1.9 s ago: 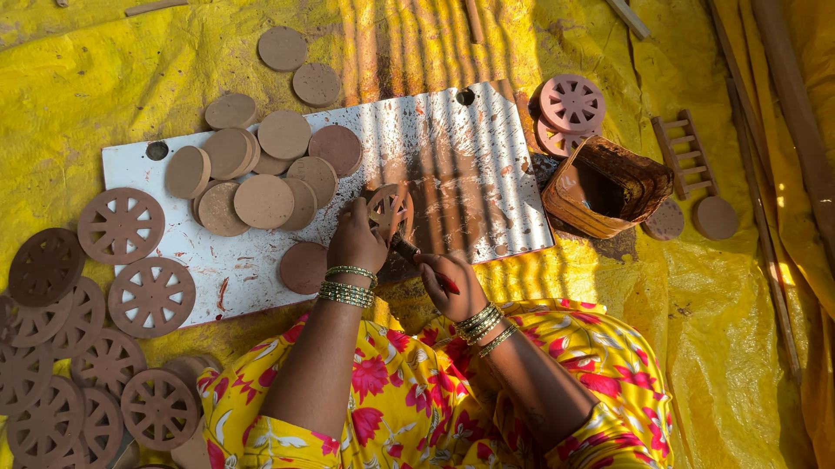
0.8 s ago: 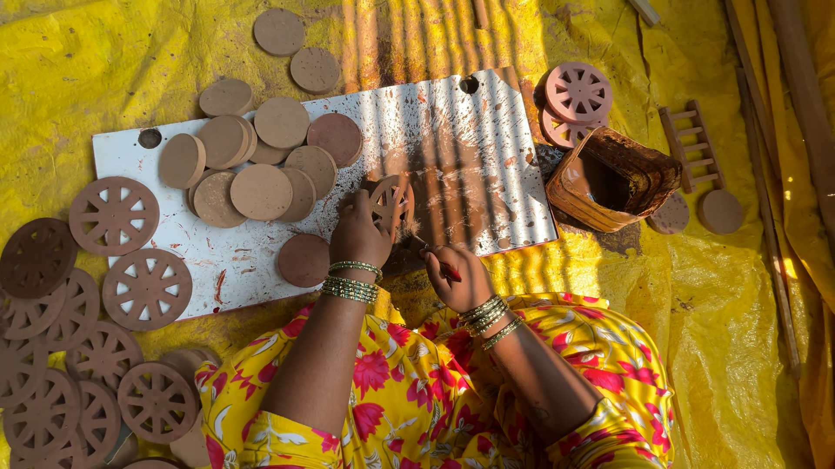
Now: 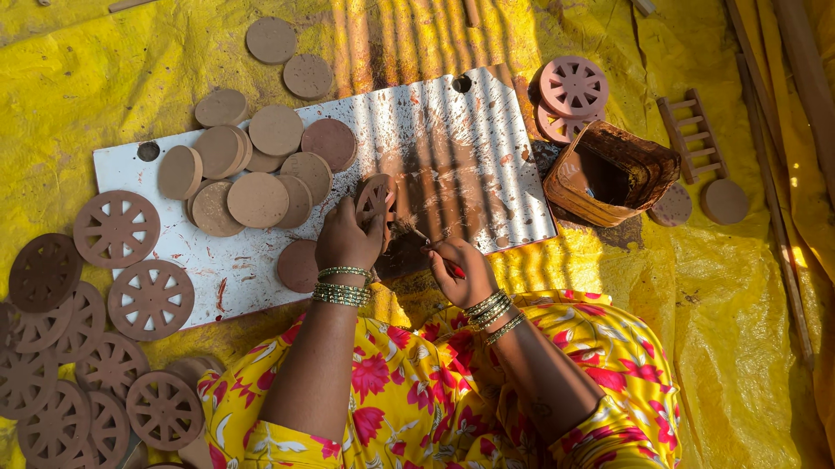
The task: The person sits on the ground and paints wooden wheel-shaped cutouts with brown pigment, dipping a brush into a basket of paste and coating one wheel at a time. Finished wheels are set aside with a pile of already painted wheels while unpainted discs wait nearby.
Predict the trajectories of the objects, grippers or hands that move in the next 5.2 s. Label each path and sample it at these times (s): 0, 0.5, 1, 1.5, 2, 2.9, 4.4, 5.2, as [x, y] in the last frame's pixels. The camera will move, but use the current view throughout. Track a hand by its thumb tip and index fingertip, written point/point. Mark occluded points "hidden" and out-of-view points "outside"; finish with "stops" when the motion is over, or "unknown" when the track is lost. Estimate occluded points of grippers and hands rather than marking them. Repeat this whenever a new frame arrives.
brown spoked wooden wheel: [376, 208] [386, 216] [384, 216] [388, 215] [384, 216] [389, 220] [389, 218] [393, 212]
red-handled paintbrush: [428, 245] [435, 250] [432, 245] [426, 249] [424, 256] [434, 244] [445, 237] [438, 244]
left hand: [372, 219]/[354, 208] [380, 217]/[369, 220] [378, 219]/[363, 217] [379, 218]/[366, 216] [373, 220]/[359, 219] [384, 232]/[362, 214] [375, 231]/[364, 186] [388, 238]/[367, 183]
right hand: [433, 256]/[436, 256] [436, 255]/[442, 259] [432, 254]/[434, 252] [425, 254]/[433, 258] [428, 267]/[423, 260] [434, 249]/[433, 241] [450, 250]/[445, 240] [441, 251]/[442, 246]

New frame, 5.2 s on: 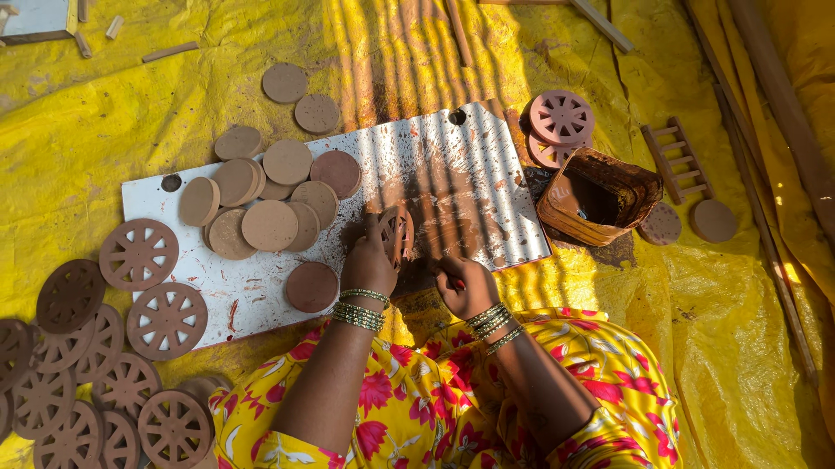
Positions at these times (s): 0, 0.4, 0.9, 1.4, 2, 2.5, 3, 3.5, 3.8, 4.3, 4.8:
red-handled paintbrush: [438, 268] [440, 270] [439, 269] [637, 215] [637, 206] [588, 209] [552, 205] [440, 256] [439, 264] [431, 266] [439, 265]
left hand: [391, 263]/[371, 211] [389, 261]/[372, 210] [392, 261]/[371, 210] [394, 247]/[380, 210] [397, 250]/[387, 222] [391, 256]/[372, 215] [382, 246]/[368, 214] [372, 249]/[348, 222] stops
right hand: [441, 275]/[443, 269] [437, 273]/[439, 273] [440, 271]/[438, 266] [630, 212]/[638, 212] [635, 200]/[633, 194] [602, 205]/[599, 201] [579, 207]/[570, 203] [448, 266]/[444, 261] [449, 279]/[456, 279] [446, 277]/[450, 263] [452, 272]/[437, 266]

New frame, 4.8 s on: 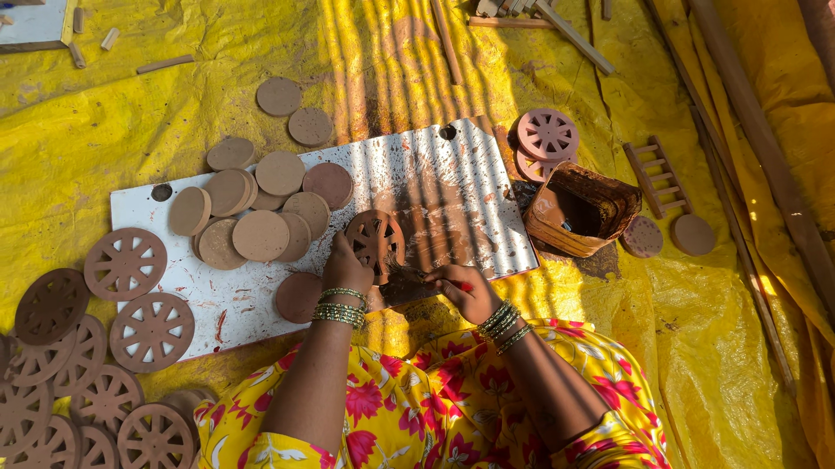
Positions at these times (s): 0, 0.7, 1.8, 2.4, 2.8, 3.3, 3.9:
red-handled paintbrush: [429, 278] [423, 277] [425, 278] [438, 262] [435, 268] stops
left hand: [362, 263]/[339, 228] [367, 263]/[344, 226] [367, 267]/[341, 225] [369, 257]/[345, 230] [374, 261]/[353, 238] [374, 260]/[353, 239] [377, 260]/[353, 229]
right hand: [442, 284]/[427, 278] [437, 292]/[431, 284] [435, 289]/[428, 281] [445, 266]/[444, 269] [437, 272]/[432, 265] [434, 287]/[437, 284] [434, 276]/[432, 274]

